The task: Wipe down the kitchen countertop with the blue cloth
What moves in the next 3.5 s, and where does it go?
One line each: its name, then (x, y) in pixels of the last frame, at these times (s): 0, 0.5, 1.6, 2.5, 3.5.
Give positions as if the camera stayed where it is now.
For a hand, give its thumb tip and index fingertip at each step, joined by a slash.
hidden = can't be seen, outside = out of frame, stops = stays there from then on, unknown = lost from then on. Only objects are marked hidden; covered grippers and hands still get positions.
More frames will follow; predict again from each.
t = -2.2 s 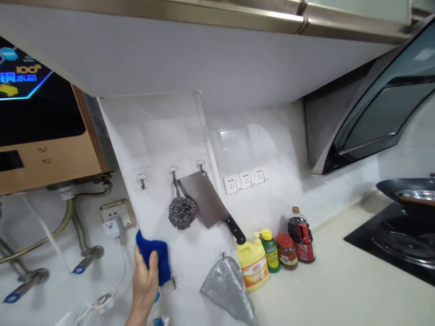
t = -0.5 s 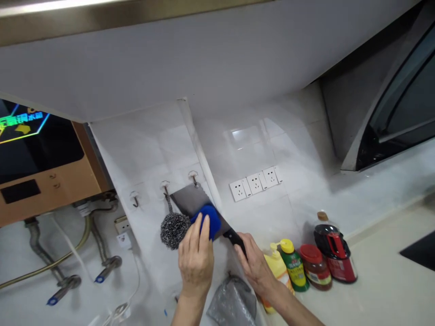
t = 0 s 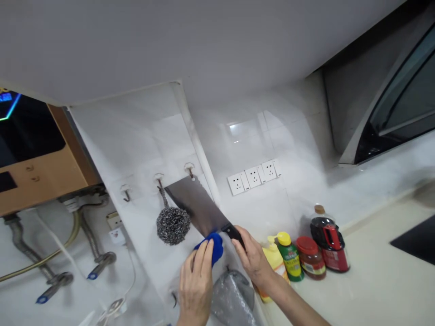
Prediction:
blue cloth: (212, 247) (206, 212) (195, 194) (210, 246) (224, 228)
left hand: (205, 258)/(211, 239) (203, 227)/(201, 209) (188, 199)/(181, 185) (200, 262)/(200, 240) (219, 248)/(220, 222)

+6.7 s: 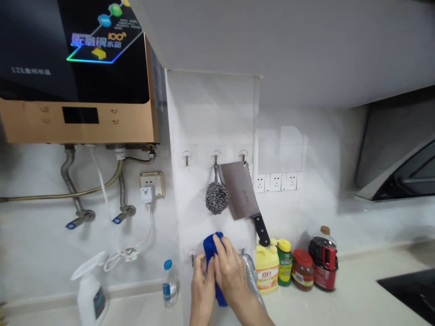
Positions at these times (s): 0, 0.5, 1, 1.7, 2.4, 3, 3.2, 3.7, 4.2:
blue cloth: (214, 258) outside (211, 310) (201, 318) outside outside outside outside outside
left hand: (212, 256)/(209, 255) (207, 319)/outside (207, 309)/(204, 298) (198, 313)/(197, 313) outside outside unknown
right hand: (220, 255)/(213, 236) (208, 307)/(206, 306) (212, 305)/(212, 276) (208, 312)/(205, 291) outside outside/(209, 325) outside outside outside

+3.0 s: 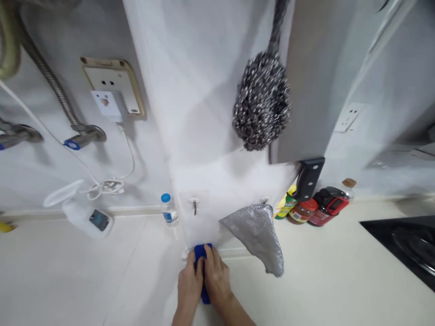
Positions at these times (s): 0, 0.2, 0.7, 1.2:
blue cloth: (203, 265) (215, 271) (246, 322) (257, 301)
right hand: (209, 261)/(206, 246) (221, 261)/(217, 249) (250, 318)/(247, 296) (262, 289)/(258, 282)

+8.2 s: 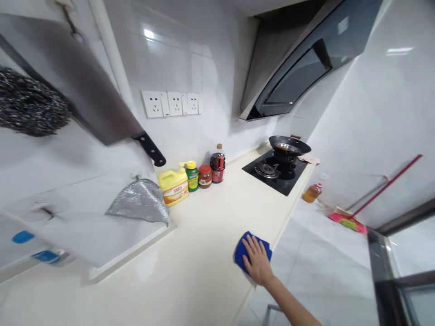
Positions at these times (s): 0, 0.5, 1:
blue cloth: (251, 253) (238, 216) (198, 218)
right hand: (244, 255)/(242, 239) (229, 213)/(235, 205) (187, 223)/(189, 212)

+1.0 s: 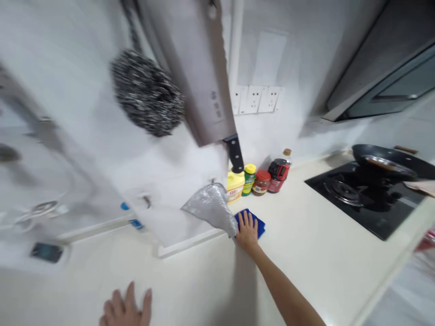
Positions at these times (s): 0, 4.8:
blue cloth: (249, 225) outside

